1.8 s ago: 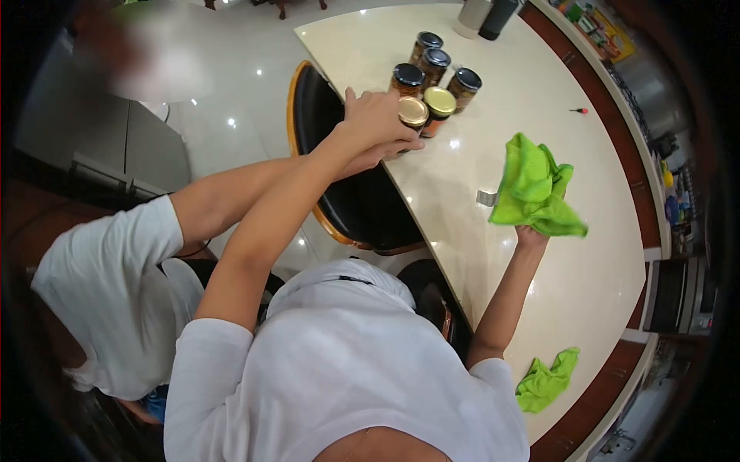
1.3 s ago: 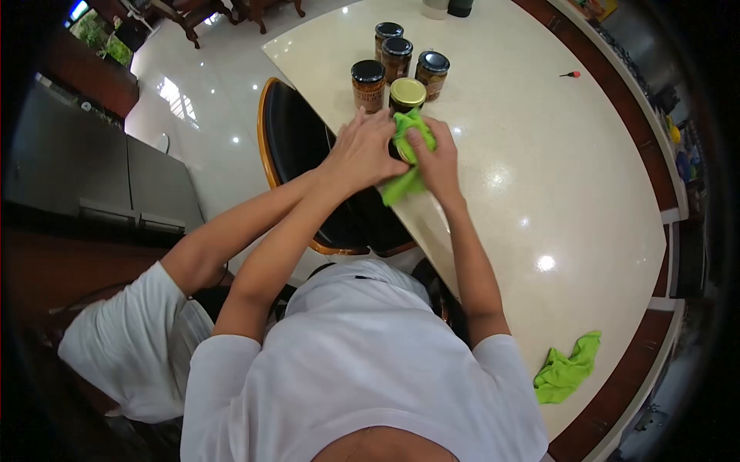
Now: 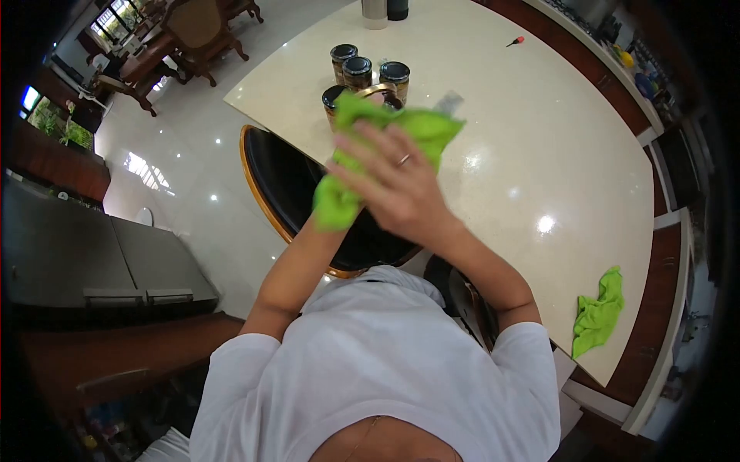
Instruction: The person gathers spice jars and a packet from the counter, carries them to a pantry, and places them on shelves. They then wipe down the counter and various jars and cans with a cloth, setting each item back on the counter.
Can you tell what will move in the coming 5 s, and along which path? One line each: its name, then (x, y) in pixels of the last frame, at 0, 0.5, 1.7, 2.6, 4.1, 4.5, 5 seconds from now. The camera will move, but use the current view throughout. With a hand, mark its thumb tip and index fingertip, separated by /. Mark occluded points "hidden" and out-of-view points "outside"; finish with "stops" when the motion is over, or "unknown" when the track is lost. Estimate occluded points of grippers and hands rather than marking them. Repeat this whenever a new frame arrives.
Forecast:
green cleaning cloth: (387, 139) (358, 144) (467, 123) (491, 178) (525, 141) (568, 200) (378, 201)
dark jar with gold lid: (377, 102) (364, 113) (361, 148) (418, 152) (285, 130) stops
corned beef can: hidden hidden hidden hidden (405, 229) (405, 229) (408, 206)
left hand: (351, 116)/(370, 105) (348, 85)/(377, 83) (379, 149)/(356, 117) (432, 159)/(417, 130) (379, 324)/(385, 288) (374, 291)/(381, 276) (315, 261)/(313, 230)
right hand: (370, 180)/(338, 161) (374, 154)/(362, 94) (505, 116)/(485, 103) (513, 147)/(500, 149) (563, 133)/(591, 118) (631, 202)/(611, 170) (374, 215)/(387, 182)

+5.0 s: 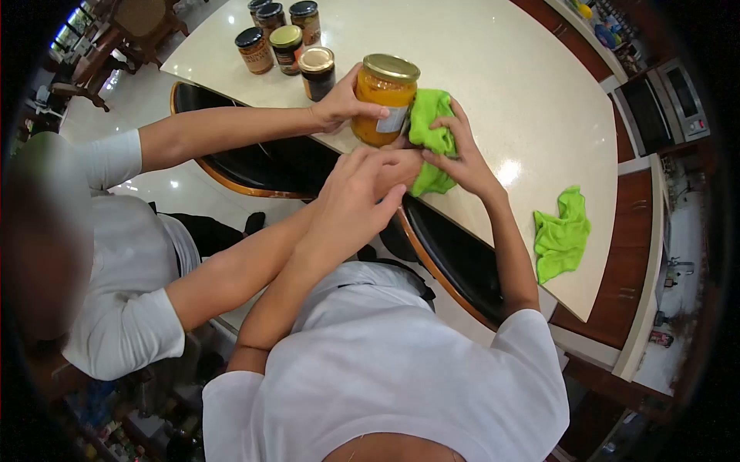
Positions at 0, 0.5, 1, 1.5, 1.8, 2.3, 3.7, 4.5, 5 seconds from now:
green cleaning cloth: (431, 136) (464, 125) (510, 152) (465, 145) (531, 129) (489, 145) (434, 102) (462, 169) (483, 81)
corned beef can: (455, 141) (449, 128) (458, 160) (433, 166) (459, 164) (418, 117) (399, 152) (447, 132) (457, 143)
left hand: (398, 186)/(394, 157) (443, 146)/(420, 122) (461, 129)/(485, 142) (464, 170)/(449, 132) (467, 188)/(464, 131) (400, 82)/(440, 95) (353, 101)/(420, 126) (444, 126)/(458, 131) (471, 166)/(446, 120)
right hand: (428, 149)/(439, 121) (463, 131)/(478, 104) (515, 164)/(511, 140) (474, 146)/(478, 135) (547, 111)/(515, 97) (464, 160)/(470, 131) (433, 114)/(405, 110) (468, 142)/(474, 123) (495, 66)/(482, 55)

